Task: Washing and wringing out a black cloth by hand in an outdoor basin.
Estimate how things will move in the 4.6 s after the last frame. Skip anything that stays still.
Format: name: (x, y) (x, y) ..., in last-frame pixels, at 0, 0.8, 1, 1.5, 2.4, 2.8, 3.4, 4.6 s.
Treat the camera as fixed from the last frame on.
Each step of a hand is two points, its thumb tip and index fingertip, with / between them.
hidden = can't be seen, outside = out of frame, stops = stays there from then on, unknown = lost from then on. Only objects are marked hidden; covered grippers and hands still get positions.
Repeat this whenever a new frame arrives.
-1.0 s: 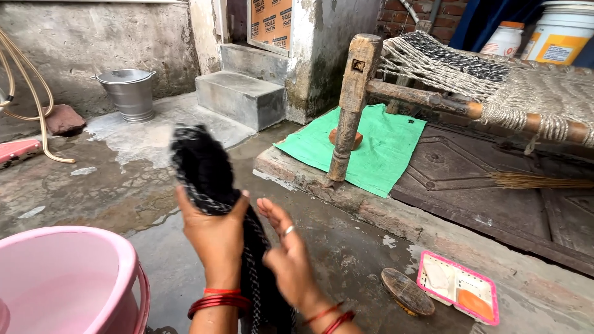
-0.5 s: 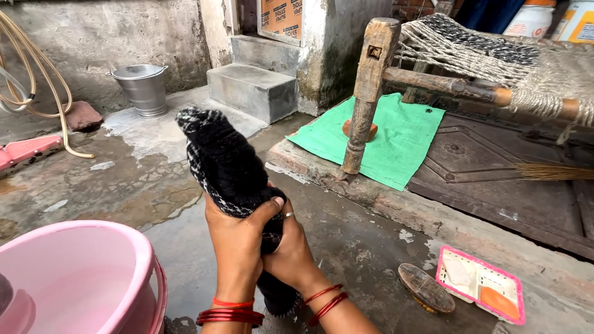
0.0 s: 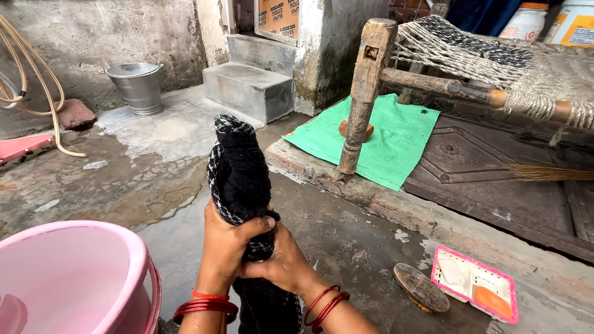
black cloth with white patterned border: (252, 218) (286, 205) (290, 201) (267, 201) (267, 210) (219, 212) (237, 214) (229, 222)
left hand: (268, 221)/(261, 198) (236, 248)/(281, 216) (286, 281)/(294, 223) (320, 256)/(308, 232) (305, 248)/(292, 231) (253, 219)/(236, 210) (272, 236)/(264, 212) (280, 231)/(269, 205)
right hand: (237, 268)/(240, 226) (272, 226)/(267, 207) (275, 220)/(271, 201) (259, 227)/(265, 187) (266, 224)/(290, 167) (255, 299)/(273, 215) (260, 270)/(262, 235) (259, 263)/(272, 192)

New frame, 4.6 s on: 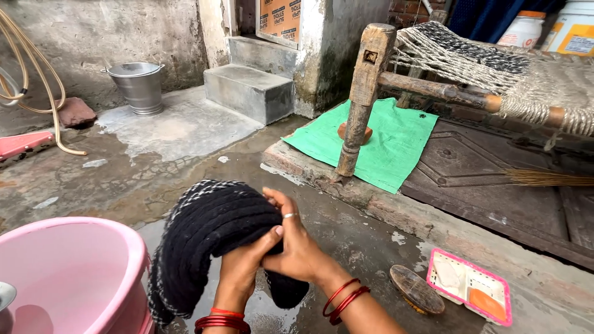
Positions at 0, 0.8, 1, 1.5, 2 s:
black cloth with white patterned border: (227, 218) (223, 223) (222, 226) (227, 226) (207, 237)
left hand: (279, 228)/(268, 202) (276, 240)/(274, 232) (267, 239)/(268, 231) (288, 247)/(267, 197) (267, 221)/(261, 214)
right hand: (257, 259)/(271, 189) (262, 269)/(271, 243) (262, 269)/(268, 242) (272, 261)/(274, 240) (250, 261)/(285, 192)

